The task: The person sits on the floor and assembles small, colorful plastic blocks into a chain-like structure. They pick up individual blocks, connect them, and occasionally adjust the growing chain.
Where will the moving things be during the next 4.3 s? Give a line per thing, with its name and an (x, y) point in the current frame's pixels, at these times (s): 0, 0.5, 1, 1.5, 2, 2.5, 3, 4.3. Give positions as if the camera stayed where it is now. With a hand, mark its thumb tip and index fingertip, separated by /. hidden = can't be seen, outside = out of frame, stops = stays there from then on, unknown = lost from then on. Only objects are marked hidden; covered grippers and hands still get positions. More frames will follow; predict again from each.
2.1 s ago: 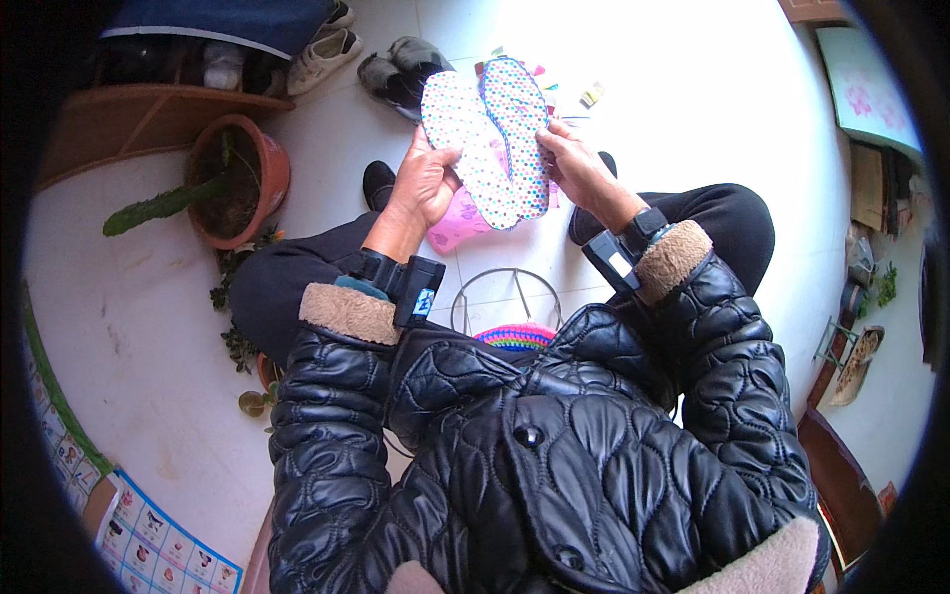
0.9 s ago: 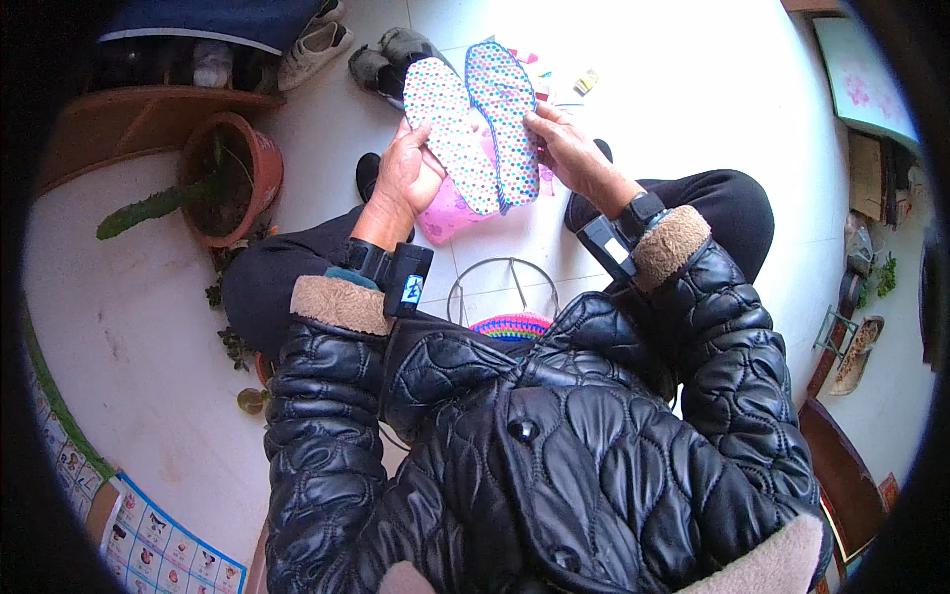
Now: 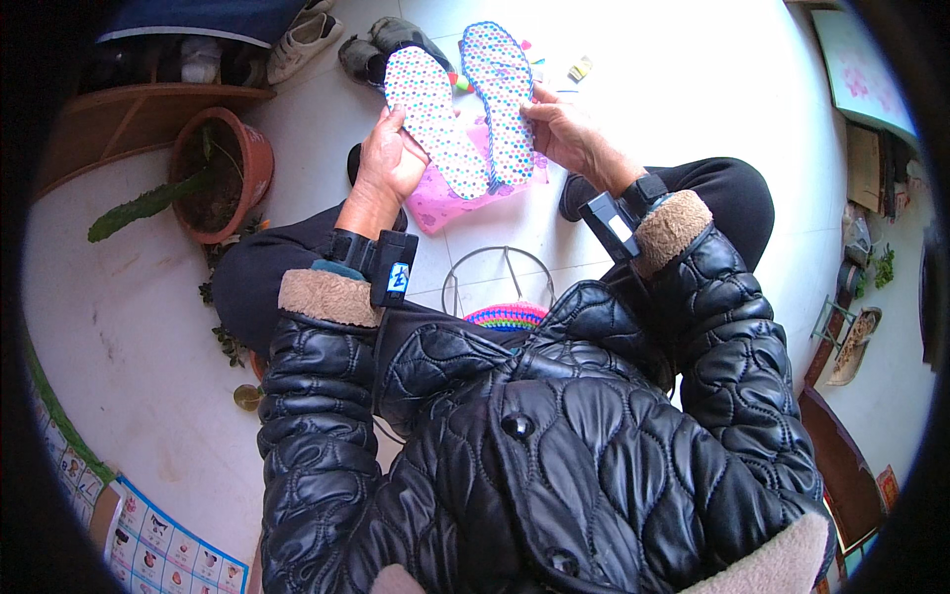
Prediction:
white polka-dot insole: (433, 122) (439, 130) (452, 131) (453, 129) hidden hidden hidden hidden
blue-edged polka-dot insole with black back: (500, 101) (444, 95) (445, 107) (453, 117) (547, 123) (549, 154) (496, 173) (348, 144)
pink plastic bag: (457, 190) (457, 190) (457, 190) (457, 190) (459, 162) (456, 165) (428, 164) (302, 170)
left hand: (400, 103)/(417, 86) (422, 110)/(425, 86) (421, 111)/(441, 89) (426, 113)/(440, 92) (435, 130)/(438, 124) (451, 143)/(443, 135) (454, 156)/(450, 151) (306, 73)/(325, 79)
right hand: (519, 105)/(506, 84) (463, 129)/(455, 86) (455, 148)/(457, 97) (468, 134)/(463, 106) (550, 123)/(546, 114) (548, 143)/(545, 141) (501, 167)/(490, 166) (452, 61)/(447, 49)

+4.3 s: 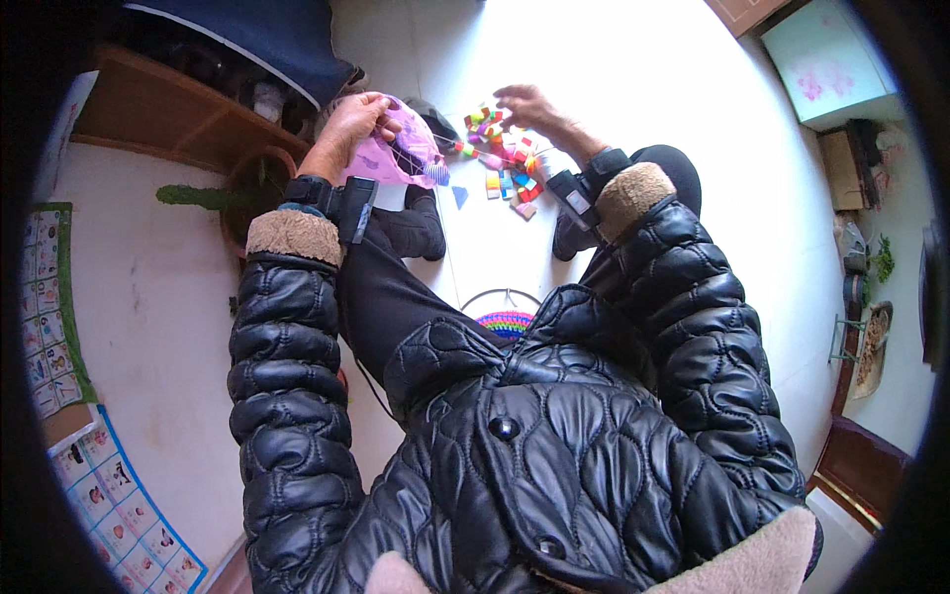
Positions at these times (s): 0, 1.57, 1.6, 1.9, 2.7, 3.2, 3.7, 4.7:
blue-edged polka-dot insole with black back: (411, 160) (441, 137) (440, 141) (444, 146) hidden hidden hidden hidden
pink plastic bag: (392, 147) (417, 135) (415, 138) (415, 149) (429, 153) (428, 150) (441, 152) (483, 108)
large white thread spool: (546, 166) (546, 166) (546, 166) (546, 166) (546, 166) (546, 166) (546, 166) (604, 181)
left hand: (387, 97)/(399, 106) (383, 98)/(392, 105) (382, 98)/(392, 105) (382, 109)/(392, 114) (393, 121)/(401, 129) (396, 123)/(406, 131) (403, 130)/(406, 133) (443, 89)/(442, 92)
right hand: (496, 104)/(490, 98) (590, 232)/(590, 237) (594, 219)/(594, 224) (625, 146)/(615, 162) (694, 101)/(671, 95) (749, 99)/(725, 85) (777, 97)/(751, 82) (605, 191)/(619, 168)

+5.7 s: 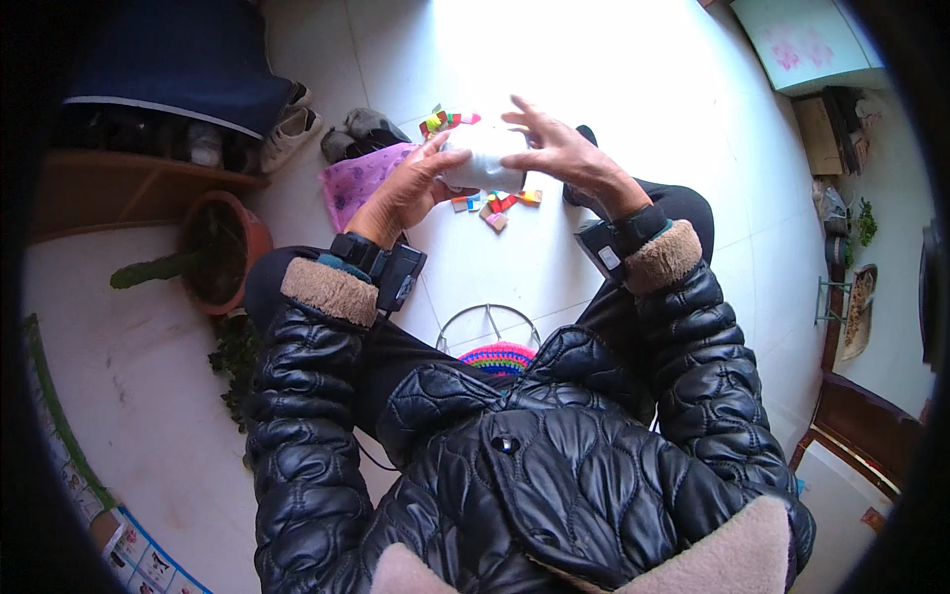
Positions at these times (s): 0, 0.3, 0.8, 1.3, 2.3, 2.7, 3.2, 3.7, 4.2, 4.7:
large white thread spool: (484, 157) (460, 136) (421, 110) (454, 128) (474, 205) (468, 150) (468, 161) (471, 209) (471, 158) (473, 180)
left hand: (470, 146)/(467, 130) (422, 126)/(447, 118) (392, 112)/(401, 104) (404, 114)/(440, 110) (475, 173)/(468, 168) (430, 124)/(456, 137) (454, 135)/(455, 142) (467, 168)/(465, 172) (439, 133)/(452, 142) (455, 139)/(454, 156)
right hand: (495, 165)/(519, 97) (486, 184)/(475, 162) (494, 183)/(490, 178) (509, 154)/(500, 177) (506, 173)/(509, 177) (481, 200)/(468, 221) (497, 179)/(498, 186) (519, 190)/(536, 192) (482, 201)/(484, 217) (507, 158)/(490, 153)

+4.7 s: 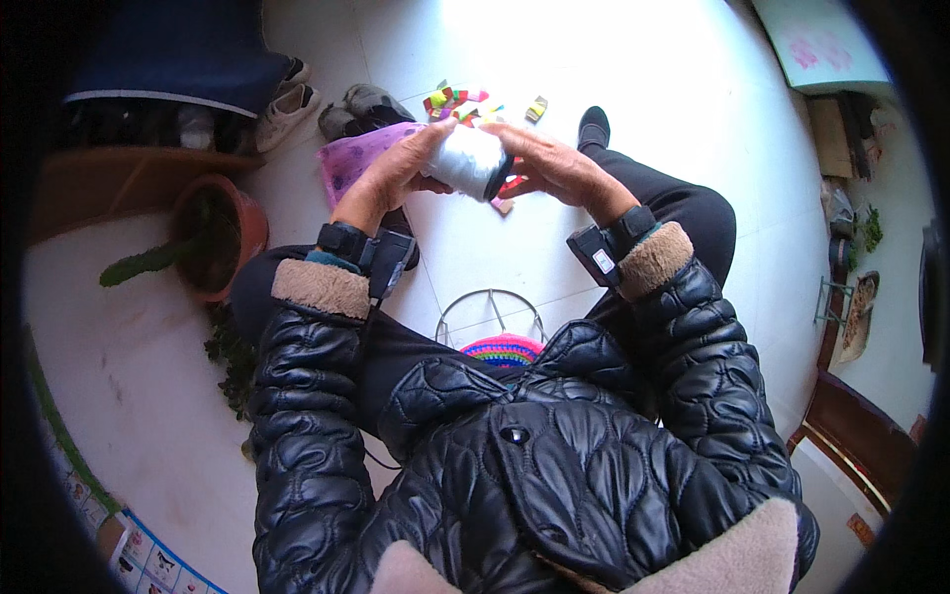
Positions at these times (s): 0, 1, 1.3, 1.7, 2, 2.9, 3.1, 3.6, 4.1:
blue-edged polka-dot insole with black back: hidden hidden hidden (399, 153) (412, 185) (418, 171) (417, 173) (432, 191) hidden
pink plastic bag: (361, 160) (361, 153) (360, 144) (390, 156) (404, 174) (404, 153) (396, 163) (421, 185) (452, 203)
large white thread spool: (468, 160) (438, 161) hidden hidden hidden hidden hidden hidden hidden
orange thread card: (537, 175) (537, 175) (537, 175) (537, 175) (537, 175) (494, 163) (452, 159) (456, 157) (475, 141)
left hand: (452, 116)/(448, 134) (414, 148)/(415, 155) (403, 144)/(409, 152) (356, 135)/(367, 140) (374, 159)/(389, 166) (390, 142)/(401, 154) (388, 142)/(400, 151) (384, 152)/(395, 158) (381, 157)/(390, 159)
right hand: (508, 139)/(487, 132) (448, 142)/(445, 154) (406, 158)/(397, 165) (528, 135)/(522, 134) (551, 186)/(554, 184) (494, 169)/(488, 175) (454, 164)/(445, 167) (461, 170)/(451, 147) (475, 158)/(467, 120)

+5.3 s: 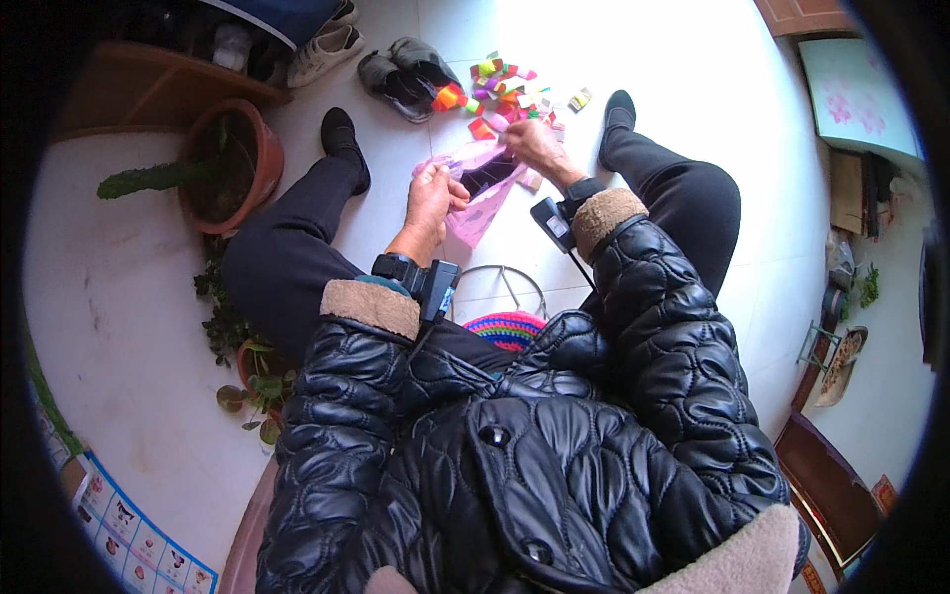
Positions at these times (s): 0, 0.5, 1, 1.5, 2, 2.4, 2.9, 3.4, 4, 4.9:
blue-edged polka-dot insole with black back: (487, 175) (473, 184) (471, 177) (470, 170) (468, 163) (447, 147) (419, 128) (392, 110) (409, 110) hidden
pink plastic bag: (475, 190) (465, 192) (457, 183) (460, 186) (455, 186) (445, 186) (409, 159) (379, 114) (387, 113) (402, 130)
orange thread card: (448, 98) (439, 94) (436, 92) (467, 141) (441, 177) (431, 177) (396, 148) (361, 121) hidden hidden
left hand: (443, 166)/(452, 166) (424, 176)/(434, 176) (433, 174)/(433, 168) (421, 151)/(427, 152) (414, 160)/(418, 161) (412, 155)/(415, 157) (364, 121)/(373, 120) (346, 116)/(351, 107) (378, 116)/(380, 112) (349, 118)/(342, 95)
right hand: (503, 138)/(503, 139) (475, 123)/(467, 117) (452, 106)/(435, 100) (487, 140)/(474, 142) (490, 133)/(493, 139) (464, 162)/(461, 157) (440, 159)/(430, 155) (450, 119)/(431, 99) (474, 144)/(477, 143) (427, 88)/(429, 92)

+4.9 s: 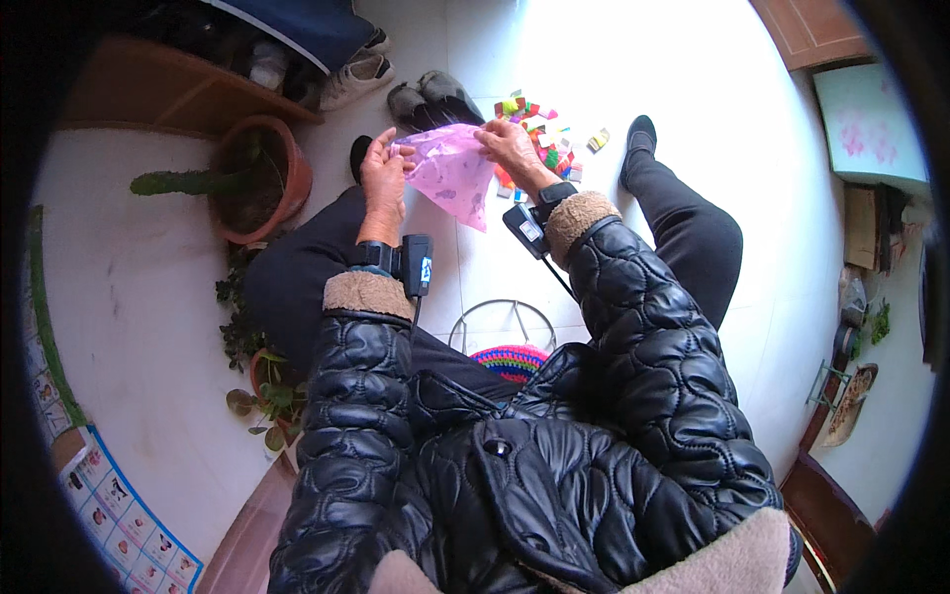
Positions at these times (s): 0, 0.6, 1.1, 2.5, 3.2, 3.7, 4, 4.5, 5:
pink plastic bag: (450, 171) (403, 166) (411, 165) (391, 150) (399, 162) (389, 166) stops
pale pink thread card: (547, 219) (547, 219) (547, 219) (547, 219) (547, 219) (549, 220) (535, 224) (499, 194) (465, 168)
left hand: (401, 154)/(396, 131) (374, 194)/(360, 186) (377, 180)/(370, 180) (356, 141)/(350, 134) (358, 143)/(350, 125) (501, 223)/(506, 220) (500, 225)/(504, 222) (491, 187)/(493, 188) (451, 161)/(457, 159)
right hand: (475, 132)/(477, 136) (410, 143)/(409, 139) (435, 164)/(419, 143) (425, 160)/(428, 163) (534, 182)/(531, 183) (553, 224)/(565, 217) (534, 233)/(537, 232) (519, 177)/(516, 179) (516, 190)/(507, 201)

